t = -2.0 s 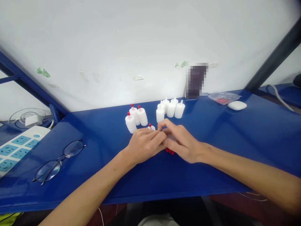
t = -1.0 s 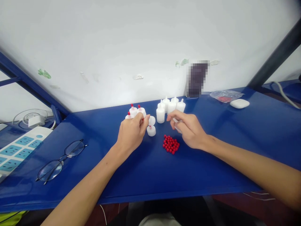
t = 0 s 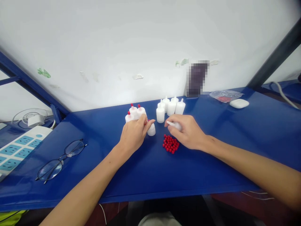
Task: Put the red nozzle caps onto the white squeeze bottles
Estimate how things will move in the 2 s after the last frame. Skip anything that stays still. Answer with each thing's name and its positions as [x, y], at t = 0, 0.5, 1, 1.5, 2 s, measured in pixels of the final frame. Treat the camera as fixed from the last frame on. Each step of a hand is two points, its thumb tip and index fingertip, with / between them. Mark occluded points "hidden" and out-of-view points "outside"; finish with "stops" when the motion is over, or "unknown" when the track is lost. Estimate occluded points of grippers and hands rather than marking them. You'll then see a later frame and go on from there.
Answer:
white nozzle lid: [176, 126] [168, 132] [159, 124] [150, 116] [150, 123]
left hand: [152, 121]/[144, 127] [167, 140]/[162, 137] [167, 140]/[172, 138] [149, 120]/[147, 120] [151, 121]/[150, 117]
right hand: [169, 126]/[167, 127] [166, 132]/[167, 140] [165, 140]/[174, 144] [166, 127]/[164, 127] [168, 129]/[169, 133]

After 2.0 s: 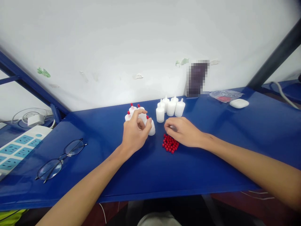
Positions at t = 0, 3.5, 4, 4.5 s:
white squeeze bottle: [151, 129] [149, 126] [139, 122] [139, 121]
right hand: [168, 129]/[169, 133] [150, 127]/[147, 118] [148, 127]/[153, 127] [166, 116]/[163, 107]

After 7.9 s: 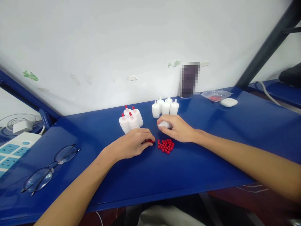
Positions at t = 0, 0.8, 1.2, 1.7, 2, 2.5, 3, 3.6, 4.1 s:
white squeeze bottle: [165, 126] [165, 129] [166, 126] [161, 123] [159, 124] [158, 128] [158, 130] [165, 130] hidden
small red nozzle cap: [150, 141] [158, 130] [159, 122] [160, 114] [157, 121] [154, 125] [156, 125] hidden hidden
left hand: [152, 143]/[155, 144] [156, 132]/[159, 131] [155, 133]/[159, 129] [153, 136]/[157, 137] [152, 136]/[157, 137] [153, 136]/[157, 137] [155, 131]/[158, 131] [158, 133]/[162, 130] [160, 131]/[165, 129]
right hand: [160, 127]/[158, 127] [157, 134]/[159, 133] [159, 125]/[165, 131] [158, 125]/[159, 125] [158, 128]/[158, 123] [158, 132]/[155, 123] [159, 131]/[158, 125] [159, 135]/[164, 135] [160, 130]/[166, 137]

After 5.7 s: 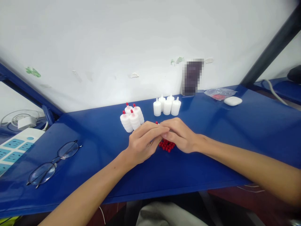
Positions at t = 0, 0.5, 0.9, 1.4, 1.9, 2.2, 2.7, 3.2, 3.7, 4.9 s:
white squeeze bottle: [158, 129] [158, 129] [158, 129] [158, 129] [158, 129] [158, 129] [158, 129] [155, 127] [154, 123] [154, 123]
left hand: [162, 133]/[169, 131] [163, 131]/[169, 130] [153, 120]/[156, 118] [157, 123]/[162, 119] [164, 131]/[170, 129] [166, 131]/[168, 128] [154, 118]/[153, 115] [154, 119]/[155, 114] [157, 137]/[162, 135] [160, 136]/[166, 134]
right hand: [161, 132]/[168, 139] [163, 130]/[168, 136] [169, 115]/[164, 116] [168, 123]/[162, 118] [161, 130]/[159, 125] [166, 131]/[164, 126] [163, 123]/[159, 117] [162, 129]/[160, 126] [167, 119]/[159, 117] [160, 136]/[165, 140]

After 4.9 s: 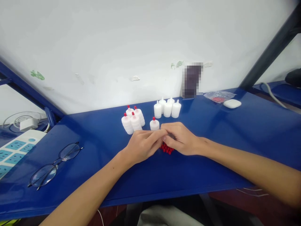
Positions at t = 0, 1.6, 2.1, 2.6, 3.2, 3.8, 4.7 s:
white squeeze bottle: [155, 125] [145, 123] stops
white squeeze bottle: [176, 110] [176, 110] [176, 110] [176, 111] [165, 121] [169, 120] [170, 121]
right hand: [161, 138]/[166, 142] [151, 129]/[150, 120] [183, 104]/[184, 100] [178, 106]/[180, 107] [165, 124]/[158, 122] [160, 123]/[166, 124] [164, 123]/[165, 125]

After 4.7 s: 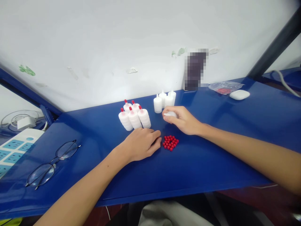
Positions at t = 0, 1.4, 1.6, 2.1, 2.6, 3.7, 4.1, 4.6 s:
white squeeze bottle: [170, 115] [169, 119] [169, 119] [168, 120] [167, 128] [167, 134] [168, 135] [171, 125]
left hand: [161, 139]/[154, 143] [161, 139]/[152, 144] [160, 140]/[151, 144] [161, 142]/[154, 142] [161, 141]/[155, 142] [163, 139]/[154, 144] [165, 140]/[156, 143] [141, 136]/[126, 142]
right hand: [164, 117]/[165, 120] [162, 122]/[164, 123] [162, 123]/[164, 123] [161, 124]/[163, 123] [160, 132]/[165, 131] [158, 143]/[171, 137] [159, 142]/[170, 138] [161, 130]/[161, 125]

